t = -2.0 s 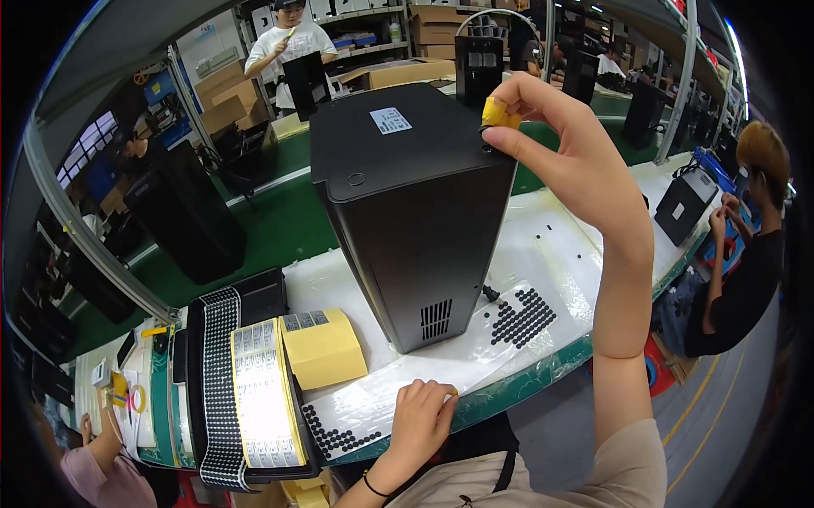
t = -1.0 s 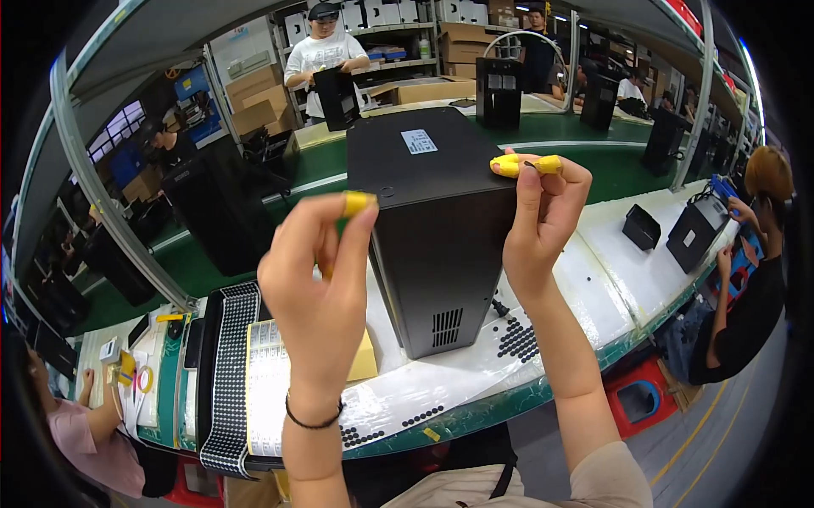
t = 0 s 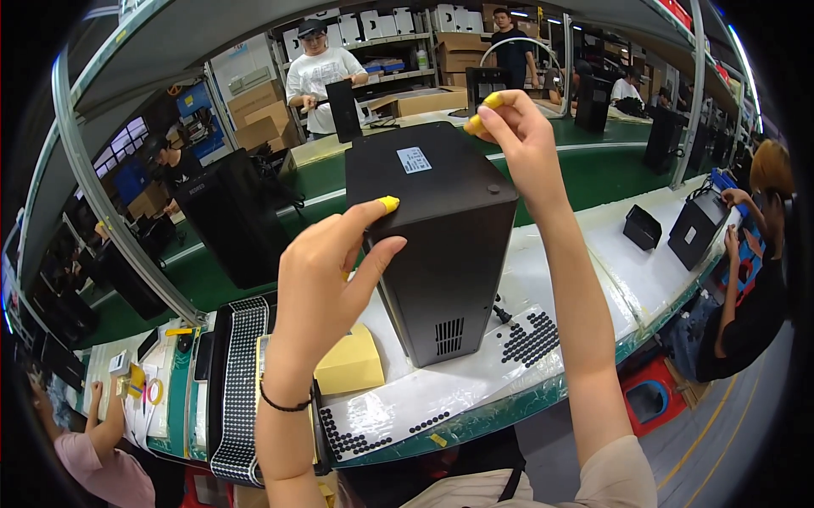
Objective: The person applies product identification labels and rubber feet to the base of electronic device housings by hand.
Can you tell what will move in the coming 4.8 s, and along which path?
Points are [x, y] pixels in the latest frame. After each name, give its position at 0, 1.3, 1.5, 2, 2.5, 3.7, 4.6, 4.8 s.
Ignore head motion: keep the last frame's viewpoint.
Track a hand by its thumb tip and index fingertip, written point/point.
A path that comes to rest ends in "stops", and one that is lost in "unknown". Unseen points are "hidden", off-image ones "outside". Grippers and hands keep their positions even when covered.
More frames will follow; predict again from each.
black device housing: [432, 239] [464, 299] [470, 295] [474, 290] [470, 298] [428, 226] [581, 180] [591, 181]
round black rubber foot: [493, 189] [569, 380] [578, 375] [578, 372] [576, 380] hidden hidden hidden
left hand: [396, 245]/[382, 206] [422, 453]/[439, 422] [401, 430]/[367, 384] [344, 181]/[348, 108] [348, 188]/[363, 155] [329, 278]/[324, 259] [336, 318]/[338, 310] [314, 254]/[311, 251]
right hand: [484, 109]/[483, 108] [485, 168]/[459, 133] [502, 161]/[479, 113] [503, 157]/[487, 118] [502, 157]/[487, 121] [459, 155]/[477, 124] [584, 137]/[609, 130] [591, 143]/[621, 134]

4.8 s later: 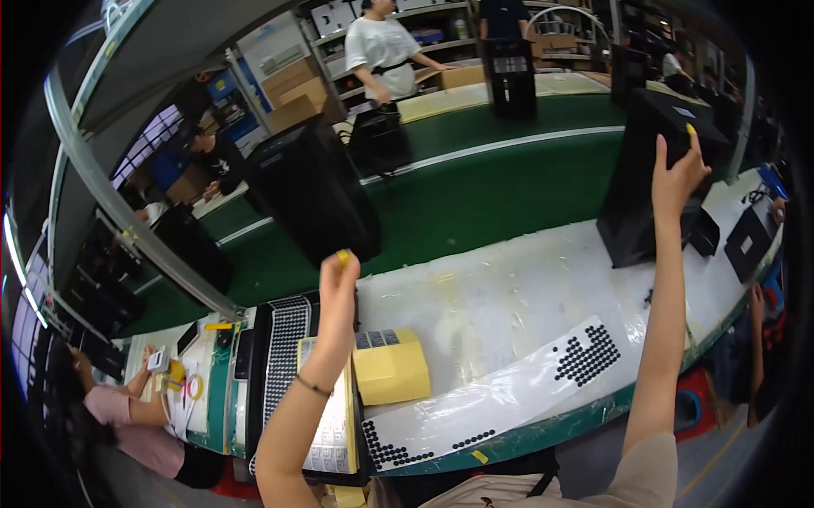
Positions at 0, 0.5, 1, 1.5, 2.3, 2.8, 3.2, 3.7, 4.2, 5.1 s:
black device housing: [312, 193] [306, 196] [303, 187] [382, 269] [452, 261] [443, 273] stops
yellow label backing sheet: [390, 366] [390, 366] [390, 366] [390, 366] [390, 366] [390, 366] [390, 366] [391, 374] [389, 405] [410, 321]
left hand: [353, 263]/[350, 257] [239, 155]/[240, 187] [252, 181]/[242, 190] [308, 231]/[342, 228] [455, 323]/[379, 271] [367, 353]/[354, 323] [378, 362]/[377, 324] [378, 354]/[373, 350] [381, 416]/[379, 414] [359, 298]/[349, 299]
right hand: [660, 137]/[691, 131] [520, 251]/[532, 219] [458, 214]/[447, 212] [457, 216]/[437, 238] [510, 239]/[511, 216] [544, 377]/[530, 342] [485, 409]/[492, 395] [427, 413]/[422, 404] [401, 402]/[391, 399] [531, 176]/[530, 153]

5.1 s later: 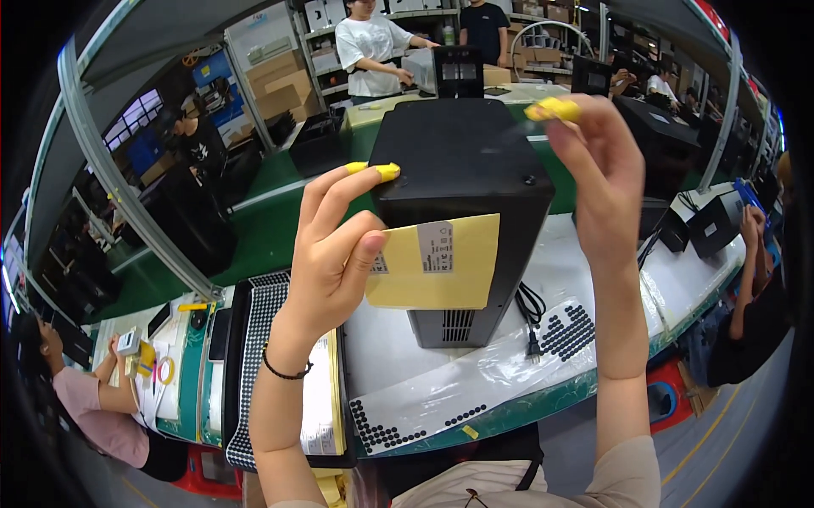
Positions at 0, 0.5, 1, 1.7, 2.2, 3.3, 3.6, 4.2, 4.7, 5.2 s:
black device housing: [460, 210] [464, 212] [475, 240] [479, 285] [476, 287] [480, 239] [458, 231] [453, 225] stops
yellow label backing sheet: [432, 263] [438, 263] [495, 390] [528, 466] [528, 468] [506, 345] [394, 345] stops
silver product label: [506, 137] [467, 121] [483, 194] [501, 278] [498, 282] [481, 176] hidden hidden hidden hidden
silver product label: [436, 246] [441, 251] hidden hidden hidden hidden [394, 334] [381, 324] [386, 320] [386, 320]
left hand: [390, 234]/[373, 242] [397, 239]/[382, 243] [445, 419]/[418, 393] [457, 457]/[439, 438] [455, 484]/[441, 471] [438, 395]/[415, 371] [376, 302]/[373, 317] [361, 310]/[361, 296] [451, 436]/[454, 418] [452, 437]/[468, 416]
right hand: [552, 130]/[551, 115] [471, 99]/[461, 80] [486, 169]/[484, 97] [500, 258]/[517, 153] [497, 261]/[511, 163] [452, 128]/[451, 108] [466, 71]/[456, 64] [486, 408]/[480, 401] [494, 418]/[487, 412] [496, 394]/[494, 388]

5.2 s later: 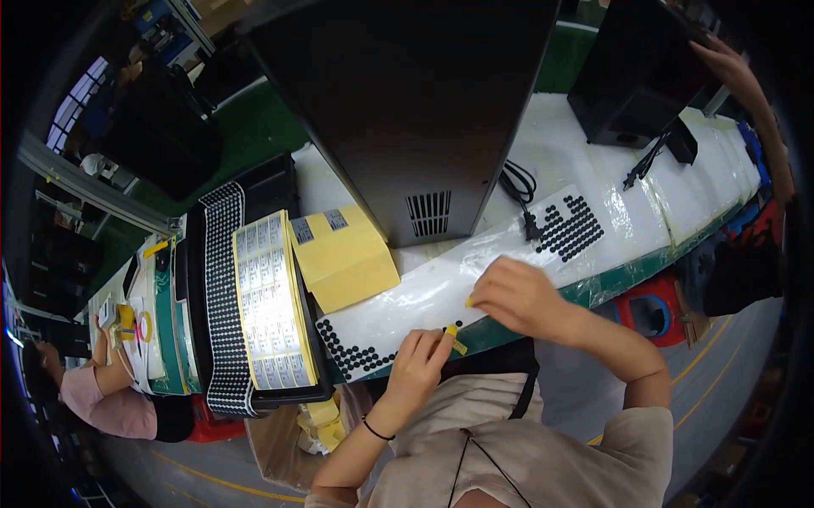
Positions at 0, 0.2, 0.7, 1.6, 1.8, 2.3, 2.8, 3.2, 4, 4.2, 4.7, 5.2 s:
black device housing: [413, 108] [413, 108] [413, 108] [413, 108] [413, 108] [413, 108] [413, 108] [413, 108] [413, 108] [413, 108] [399, 80] [394, 74]
round black rubber foot: hidden hidden outside hidden hidden hidden hidden hidden [508, 4] [508, 4] [498, 18] [497, 18]
round black rubber foot: hidden hidden hidden hidden hidden [287, 2] [286, 10] [290, 22] [306, 64] [308, 68] [312, 79] [304, 87]
left hand: [435, 356]/[450, 331] [437, 342]/[444, 322] [443, 340]/[441, 318] [295, 289]/[291, 269] [225, 101]/[197, 47] [280, 18]/outside [265, 28]/outside [247, 59]/outside [291, 115]/[290, 65] [288, 115]/[287, 66] [196, 22]/outside outside
right hand: [481, 307]/[479, 300] [589, 107]/[607, 76] outside outside outside outside outside [555, 0]/outside outside outside outside outside

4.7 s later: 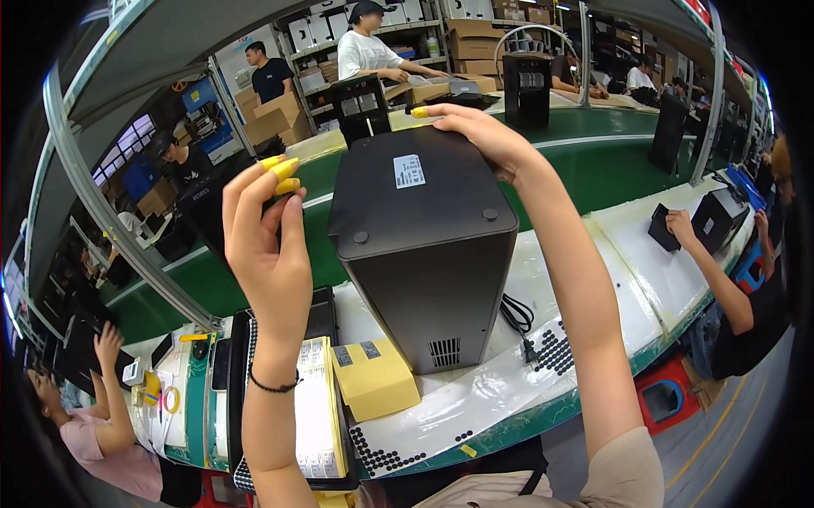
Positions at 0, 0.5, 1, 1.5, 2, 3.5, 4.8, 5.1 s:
black device housing: [426, 248] [423, 244] [419, 242] [414, 247] [414, 235] [428, 159] [437, 154] [437, 154]
black device housing: [210, 210] [210, 210] [210, 210] [210, 210] [210, 210] [276, 202] [365, 250] [379, 234]
silver product label: [408, 171] [409, 173] [409, 174] [404, 175] [409, 169] [412, 94] [408, 104] hidden
round black rubber foot: [361, 236] [356, 245] [347, 251] [342, 249] [342, 239] hidden hidden hidden
left hand: [293, 199]/[287, 170] [353, 138]/[332, 95] [363, 140]/[349, 102] [341, 153]/[340, 93] [447, 356]/[480, 351] [221, 168]/[198, 197] [333, 236]/[303, 217] [388, 224]/[303, 187]
right hand: [437, 128]/[421, 119] [438, 123]/[428, 105] [441, 122]/[433, 109] [437, 123]/[428, 109] [520, 216]/[491, 175] [447, 98]/[462, 94] [434, 237]/[414, 233] [457, 202]/[432, 208]

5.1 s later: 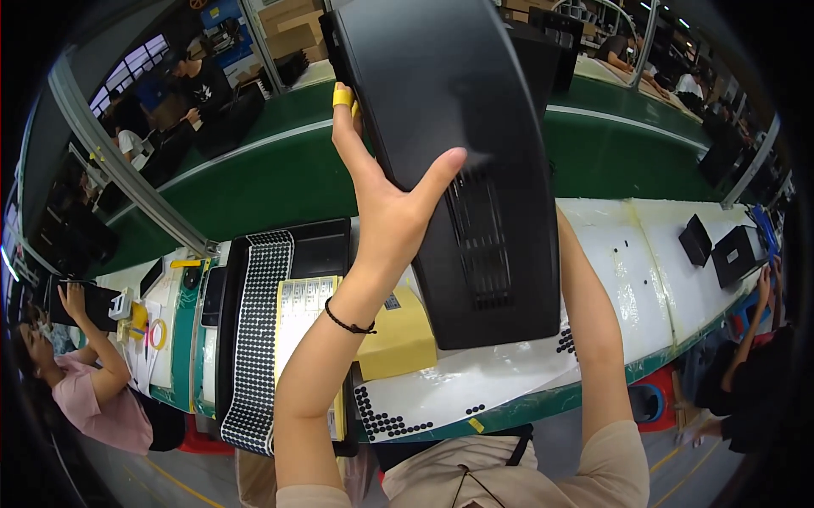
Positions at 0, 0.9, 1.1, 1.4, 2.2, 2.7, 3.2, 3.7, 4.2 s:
black device housing: [458, 171] [526, 253] stops
yellow label backing sheet: [397, 337] [397, 337] [399, 342] [416, 378] [424, 454] [438, 437] [412, 385] [385, 339] [366, 337]
silver product label: [392, 301] [392, 301] [393, 306] [423, 367] [439, 403] [448, 421] [431, 365] [409, 333] [522, 364]
left hand: [465, 160]/[351, 91] [363, 303]/[352, 278] [365, 311]/[355, 293] [391, 388]/[388, 378] [383, 418]/[418, 405] [390, 405]/[422, 409] [403, 430]/[378, 416] [449, 397]/[429, 366] [447, 310]/[422, 269]
right hand: [517, 150]/[484, 149] [586, 273]/[573, 241] [594, 278]/[595, 255] [496, 390]/[491, 397] [423, 434]/[418, 433] [484, 441]/[502, 394] [457, 361]/[485, 319] [437, 376]/[421, 361] [523, 393]/[524, 397]

